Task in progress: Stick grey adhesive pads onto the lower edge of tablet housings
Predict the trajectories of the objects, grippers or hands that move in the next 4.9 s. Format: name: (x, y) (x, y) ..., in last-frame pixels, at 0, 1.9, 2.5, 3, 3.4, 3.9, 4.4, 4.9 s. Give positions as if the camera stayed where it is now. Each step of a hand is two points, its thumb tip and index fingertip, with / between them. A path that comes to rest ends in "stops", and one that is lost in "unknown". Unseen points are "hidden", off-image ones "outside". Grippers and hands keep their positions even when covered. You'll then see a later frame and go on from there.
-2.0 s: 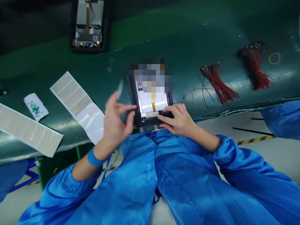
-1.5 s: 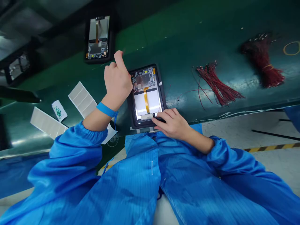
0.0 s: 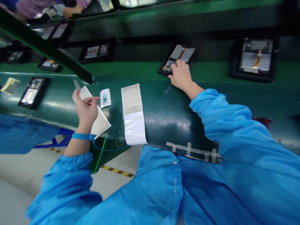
open black tablet housing: (178, 59) (181, 111) (189, 116) stops
grey adhesive pad: (76, 85) (208, 120) (189, 141) (187, 139) (186, 138) (190, 137) (193, 139) (193, 139)
left hand: (97, 101)/(79, 89) (168, 129)/(160, 111) (183, 147)/(179, 149) (181, 145)/(187, 141) (181, 145)/(188, 138) (189, 150)/(197, 142) (190, 145)/(196, 138) (205, 140)/(202, 141)
right hand: (166, 76)/(169, 68) (211, 117)/(213, 120) (193, 138)/(196, 142) (191, 138)/(192, 141) (193, 138)/(193, 142) (235, 135)/(232, 132) (226, 132)/(223, 133) (207, 142)/(204, 141)

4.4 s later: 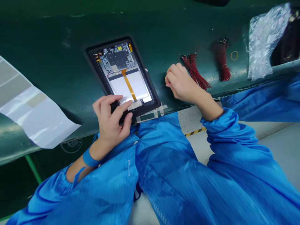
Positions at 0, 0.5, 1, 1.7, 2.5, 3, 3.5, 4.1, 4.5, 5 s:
left hand: (132, 113)/(134, 102) (139, 100)/(138, 103) (128, 105)/(130, 103) (135, 112)/(141, 108) (136, 113)/(143, 106) (134, 112)/(141, 106) (141, 113)/(148, 107) (133, 116)/(139, 108) (135, 111)/(144, 104) (134, 112)/(141, 105)
right hand: (165, 83)/(164, 86) (145, 102)/(143, 102) (153, 102)/(152, 106) (151, 102)/(149, 106) (151, 103)/(150, 106) (151, 103)/(150, 106) (149, 99)/(147, 100) stops

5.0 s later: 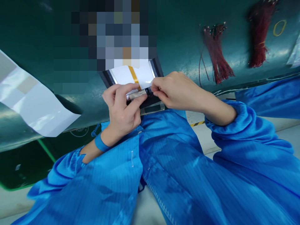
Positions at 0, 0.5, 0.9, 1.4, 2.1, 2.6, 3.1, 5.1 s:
open black tablet housing: (126, 56) (126, 56) (126, 56) (126, 56) (126, 56) (126, 56) (120, 52) hidden
white backing sheet with grey pads: (27, 95) (27, 95) (27, 95) (27, 95) (27, 95) (27, 95) (27, 95) outside
left hand: (137, 103)/(145, 96) (139, 102)/(148, 97) (144, 106)/(152, 97) (133, 97)/(138, 94) (91, 42)/(86, 40) (99, 27)/(83, 25) outside (56, 122)/(40, 111)
right hand: (156, 91)/(153, 92) (156, 91)/(153, 92) (154, 89)/(150, 87) (156, 89)/(151, 85) (157, 94)/(155, 95) (158, 94)/(155, 97) (136, 95)/(135, 97) (65, 126)/(45, 118)

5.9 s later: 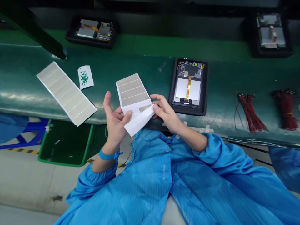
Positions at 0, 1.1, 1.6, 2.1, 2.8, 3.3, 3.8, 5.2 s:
white backing sheet with grey pads: (135, 103) (139, 107) (136, 96) (133, 86) stops
grey adhesive pad: (145, 108) (144, 105) (183, 102) (228, 100) (189, 106) (189, 106) (187, 106) hidden
left hand: (134, 111)/(108, 94) (134, 104)/(134, 105) unknown
right hand: (153, 104)/(151, 97) (156, 101)/(150, 103) (156, 101)/(152, 100) (238, 100)/(232, 104) (196, 105)/(194, 107) (195, 104)/(195, 106) (195, 105)/(193, 105) (216, 105)/(210, 107)

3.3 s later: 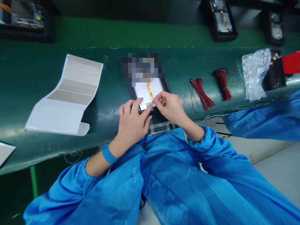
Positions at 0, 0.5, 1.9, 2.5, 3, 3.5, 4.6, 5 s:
open black tablet housing: (147, 86) (147, 86) (147, 86) (147, 86) (147, 86) (147, 86) (156, 85) (157, 62)
left hand: (148, 116)/(151, 106) (148, 117)/(150, 105) (161, 104)/(161, 103) (150, 106)/(151, 102) (147, 110)/(156, 107) (152, 112)/(158, 109) (133, 63)/(123, 57) (28, 71)/(30, 72)
right hand: (156, 101)/(155, 104) (156, 102)/(154, 102) (173, 98)/(169, 102) (165, 103)/(162, 106) (164, 102)/(160, 105) (163, 101)/(158, 100) (157, 114)/(155, 113) (154, 91)/(153, 92)

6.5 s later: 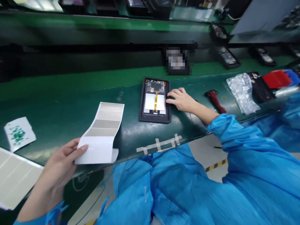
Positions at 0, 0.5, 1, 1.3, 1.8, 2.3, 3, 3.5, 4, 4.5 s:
open black tablet housing: (155, 100) (156, 102) (156, 102) (156, 102) (156, 102) (156, 102) (156, 102) (156, 102) (158, 99) (161, 110)
white backing sheet with grey pads: (102, 133) (118, 136) (122, 144) (124, 147) (122, 149) (121, 147) (120, 145) (99, 126) (105, 124) (105, 124)
grey adhesive pad: hidden (123, 139) (123, 139) (123, 139) (123, 139) (120, 136) (121, 137) (147, 127) (170, 117) (171, 114)
left hand: (92, 145)/(89, 138) (117, 151)/(93, 134) (120, 144)/(102, 127) (119, 141)/(114, 140) (116, 140)/(111, 140) (113, 138)/(108, 140) (114, 137)/(110, 139) (91, 120)/(64, 111) (152, 125)/(152, 125) (155, 129)/(152, 132)
right hand: (172, 101)/(165, 102) (127, 139)/(125, 127) (127, 140)/(125, 126) (127, 133)/(129, 133) (131, 129)/(127, 130) (132, 136)/(126, 129) (128, 132)/(129, 129) (146, 127)/(145, 128) (174, 113)/(174, 114) (175, 111)/(175, 114)

